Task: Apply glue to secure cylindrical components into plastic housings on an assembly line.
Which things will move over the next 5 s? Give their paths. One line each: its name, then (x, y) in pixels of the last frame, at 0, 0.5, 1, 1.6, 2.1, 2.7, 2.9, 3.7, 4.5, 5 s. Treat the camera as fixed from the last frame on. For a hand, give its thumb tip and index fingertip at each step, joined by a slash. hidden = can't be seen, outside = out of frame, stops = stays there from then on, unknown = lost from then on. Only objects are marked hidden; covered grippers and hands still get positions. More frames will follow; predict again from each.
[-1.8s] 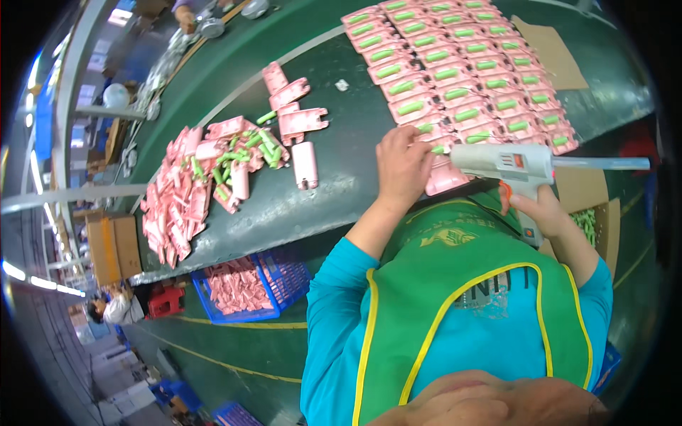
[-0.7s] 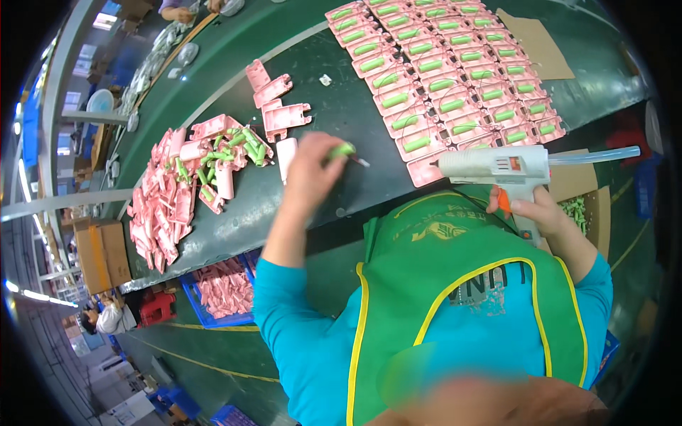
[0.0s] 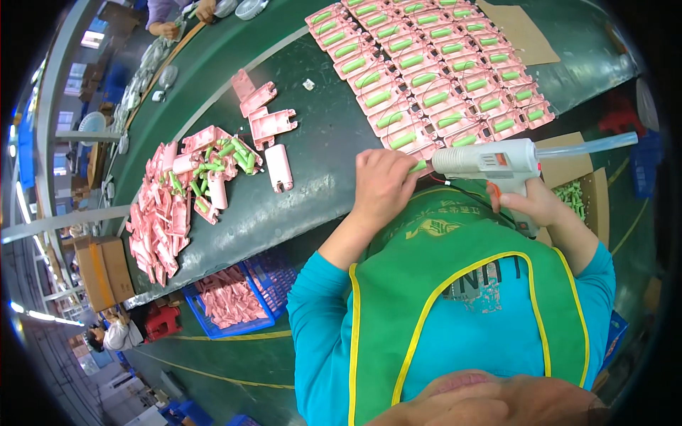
white hot glue gun: (498, 162) (501, 157) (501, 163) (521, 133) (509, 143) (526, 219) (524, 198) (503, 117) (499, 89) (497, 82)
pink plastic housing: (243, 84) (243, 84) (243, 84) (243, 84) (243, 84) hidden hidden hidden (225, 92) (295, 40)
pink plastic housing: (258, 99) (258, 99) (258, 99) (258, 99) (258, 99) (258, 99) (258, 99) (258, 99) (258, 99) (302, 53)
left hand: (415, 175)/(414, 163) (417, 169)/(415, 161) (418, 169)/(414, 161) (399, 343)/(411, 344) outside (295, 245)/(103, 100) (294, 297)/(94, 220) (212, 61)/(175, 27) (259, 102)/(257, 97) (293, 56)/(291, 52)
right hand: (502, 202)/(488, 175) (508, 198)/(489, 173) (507, 200)/(490, 175) (532, 178)/(504, 160) (523, 192)/(496, 168) (530, 178)/(502, 155) (526, 177)/(497, 153) (518, 159)/(490, 138) (517, 126)/(494, 113) (513, 116)/(490, 106)

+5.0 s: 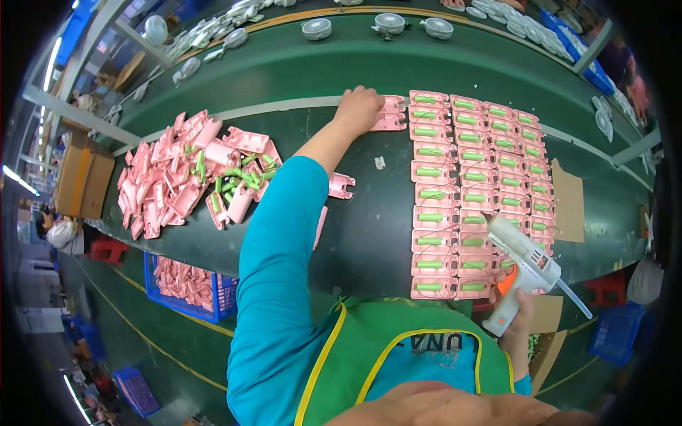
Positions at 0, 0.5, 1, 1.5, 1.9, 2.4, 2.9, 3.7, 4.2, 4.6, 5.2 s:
white hot glue gun: (527, 256) (530, 249) (524, 248) (522, 253) (522, 255) (520, 253) (524, 254) (522, 259) (522, 255) (519, 255) (523, 230)
pink plastic housing: (340, 185) (340, 185) (372, 178) (390, 208) (391, 209) (397, 143) (386, 141) stops
pink plastic housing: (314, 177) (314, 177) (314, 177) (364, 213) (370, 226) (395, 164) (385, 161) stops
pink plastic housing: (321, 224) (321, 224) (321, 224) (321, 224) (321, 224) (321, 224) (321, 224) (390, 199) (389, 184) stops
pink plastic housing: (241, 201) (241, 201) (241, 201) (241, 201) (241, 201) (241, 201) (241, 201) (241, 201) (241, 201) (243, 198) (366, 233)
left hand: (377, 113)/(377, 108) (358, 135)/(359, 123) (361, 180)/(359, 169) (361, 202)/(363, 197) (374, 210)/(379, 208) (384, 154)/(383, 149) (352, 189)/(347, 177) (382, 209)/(377, 196) (374, 195)/(375, 179) (254, 205)/(235, 186) (360, 229)/(366, 216)
right hand: (522, 290)/(510, 268) (525, 284)/(512, 263) (520, 289)/(507, 263) (516, 292)/(504, 268) (517, 292)/(503, 268) (514, 290)/(502, 267) (518, 291)/(506, 268) (514, 298)/(503, 271) (516, 294)/(505, 269) (515, 294)/(504, 267) (518, 272)/(502, 242)

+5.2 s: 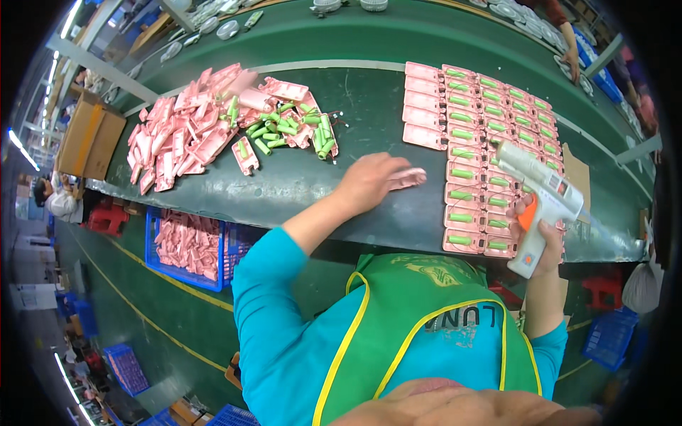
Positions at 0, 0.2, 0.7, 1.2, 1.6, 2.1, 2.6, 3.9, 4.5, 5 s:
white hot glue gun: (546, 184) (554, 134) (514, 50) (471, 60) (458, 61) (466, 67) (472, 71) stops
green cylindrical battery: hidden hidden hidden (326, 124) (336, 133) (382, 99) (423, 71) (426, 82) stops
pink plastic housing: (406, 178) (429, 163) (433, 158) (426, 152) stops
left hand: (394, 180)/(402, 166) (418, 164)/(426, 153) (424, 157)/(429, 149) (330, 135)/(321, 124) (333, 141)/(329, 130) (380, 104)/(382, 95) (421, 72)/(421, 69) (418, 80)/(416, 78) stops
right hand: (544, 221)/(527, 197) (558, 170)/(536, 148) (518, 63)/(498, 63) (472, 68)/(460, 77) (457, 72)/(451, 82) (462, 80)/(458, 89) (474, 83)/(464, 89) (478, 91)/(468, 97) stops

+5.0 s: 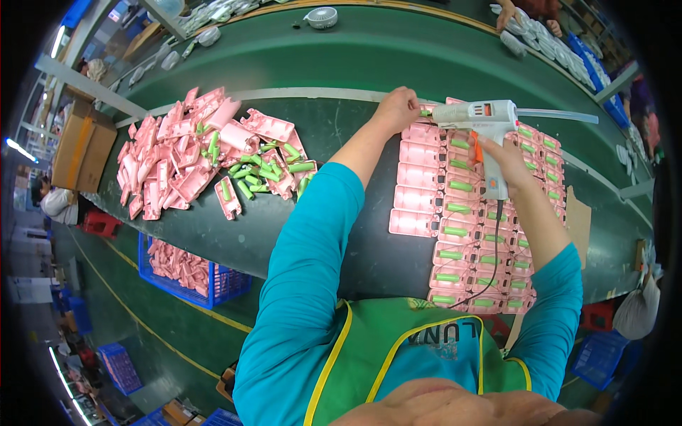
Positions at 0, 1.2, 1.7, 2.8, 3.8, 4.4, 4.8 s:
white hot glue gun: (483, 115) (491, 125) (487, 124) (483, 122) (487, 123) (498, 121) (504, 114)
left hand: (417, 111)/(414, 110) (425, 139)/(415, 133) (423, 126)/(413, 126) (418, 121)/(414, 127) (408, 101)/(408, 104) (429, 121)/(422, 104) (423, 130)/(422, 116)
right hand: (481, 137)/(472, 140) (490, 145)/(476, 144) (484, 145)/(473, 145) (478, 147)/(468, 147) (482, 146)/(472, 145) (495, 144)/(480, 138) (497, 141)/(483, 127)

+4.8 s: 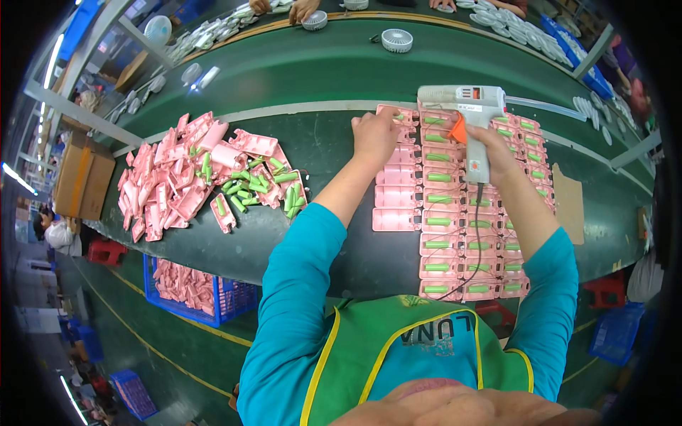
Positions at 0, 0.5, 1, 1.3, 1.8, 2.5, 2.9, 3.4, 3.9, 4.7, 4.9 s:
white hot glue gun: (470, 101) (435, 84) (418, 87) (415, 85) (417, 82) (413, 83) (408, 83) (429, 81) (425, 80) stops
pink plastic housing: (399, 115) (407, 127) (403, 131) (404, 134) (392, 128) (393, 131) (390, 132) (399, 129) (401, 128) (394, 130) (392, 130)
left hand: (398, 131)/(396, 117) (401, 124)/(398, 115) (400, 119)/(400, 111) (400, 116)/(400, 109) (372, 109)/(370, 95) (389, 118)/(386, 100) (384, 112)/(380, 100) (384, 107)/(386, 98) (399, 119)/(400, 106) (404, 114)/(410, 102) (392, 104)/(394, 95)
right hand: (467, 128)/(453, 118) (417, 128)/(416, 107) (403, 125)/(407, 110) (400, 123)/(406, 111) (402, 121)/(410, 106) (400, 121)/(409, 98) (394, 120)/(407, 100) (404, 122)/(411, 110) (402, 117)/(409, 103) (404, 111)/(407, 99) (402, 111)/(405, 100)

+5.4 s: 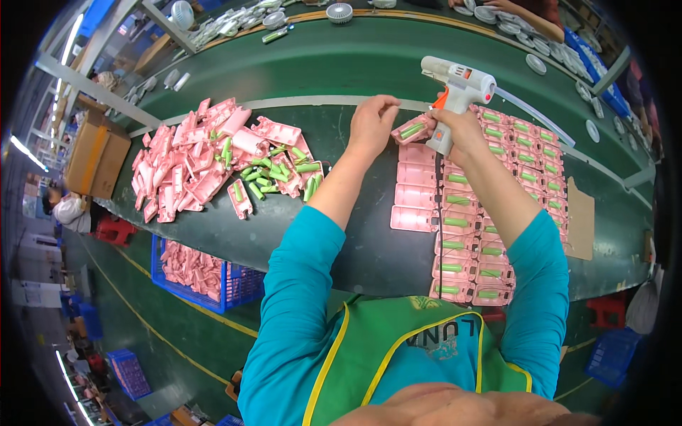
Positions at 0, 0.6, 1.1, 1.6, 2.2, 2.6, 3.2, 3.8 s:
white hot glue gun: (461, 82) (481, 82) (513, 91) (514, 86) (511, 98) (475, 122) (464, 124) (466, 127)
green cylindrical battery: (411, 130) (391, 103) (419, 112) stops
pink plastic housing: (412, 130) (397, 102) (425, 111) stops
pink plastic housing: hidden (411, 126) (423, 137) (422, 139) (425, 137) (414, 133) stops
left hand: (398, 111)/(392, 98) (395, 113)/(387, 90) (418, 121)/(417, 98) (415, 119)/(421, 98) (409, 133)/(409, 125) (413, 248)/(432, 215) (417, 233)/(432, 209) (412, 217)/(407, 213)
right hand: (433, 110)/(438, 98) (460, 107)/(458, 95) (494, 112)/(490, 98) (503, 112)/(492, 94) (502, 136)/(492, 115) (474, 159)/(464, 149) (460, 154)/(456, 155) (463, 157)/(464, 162)

